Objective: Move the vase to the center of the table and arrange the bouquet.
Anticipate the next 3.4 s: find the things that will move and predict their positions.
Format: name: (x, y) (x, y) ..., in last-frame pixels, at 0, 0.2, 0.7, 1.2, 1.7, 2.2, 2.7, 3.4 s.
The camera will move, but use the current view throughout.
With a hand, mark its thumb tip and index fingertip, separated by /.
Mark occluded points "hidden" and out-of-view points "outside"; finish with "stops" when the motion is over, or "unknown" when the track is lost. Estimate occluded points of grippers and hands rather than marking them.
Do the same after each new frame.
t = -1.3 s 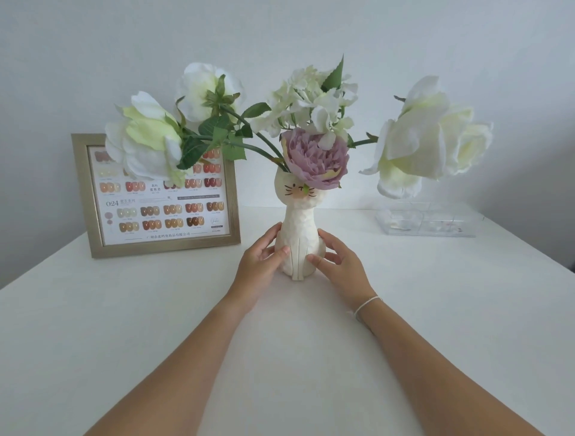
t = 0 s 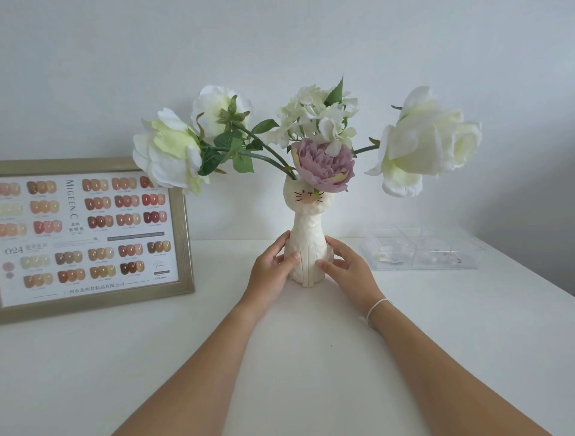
large cream-white rose: (426, 142) (426, 142) (426, 142) (421, 145) (375, 141) (373, 146) (367, 146) (360, 141)
white rose with yellow-green petals: (170, 152) (170, 152) (170, 152) (170, 152) (170, 152) (170, 152) (181, 138) (256, 134)
left hand: (298, 256)/(295, 232) (299, 254)/(295, 231) (299, 254)/(294, 230) (299, 254)/(292, 231) (298, 254)/(291, 230) (222, 212)/(191, 200) (186, 151)/(163, 139) (243, 141)/(235, 126)
right hand: (316, 261)/(319, 236) (316, 261)/(319, 236) (336, 232)/(351, 210) (415, 146)/(447, 133) (370, 134)/(370, 128) (371, 136)/(372, 129) (365, 131)/(369, 124) (359, 128)/(363, 120)

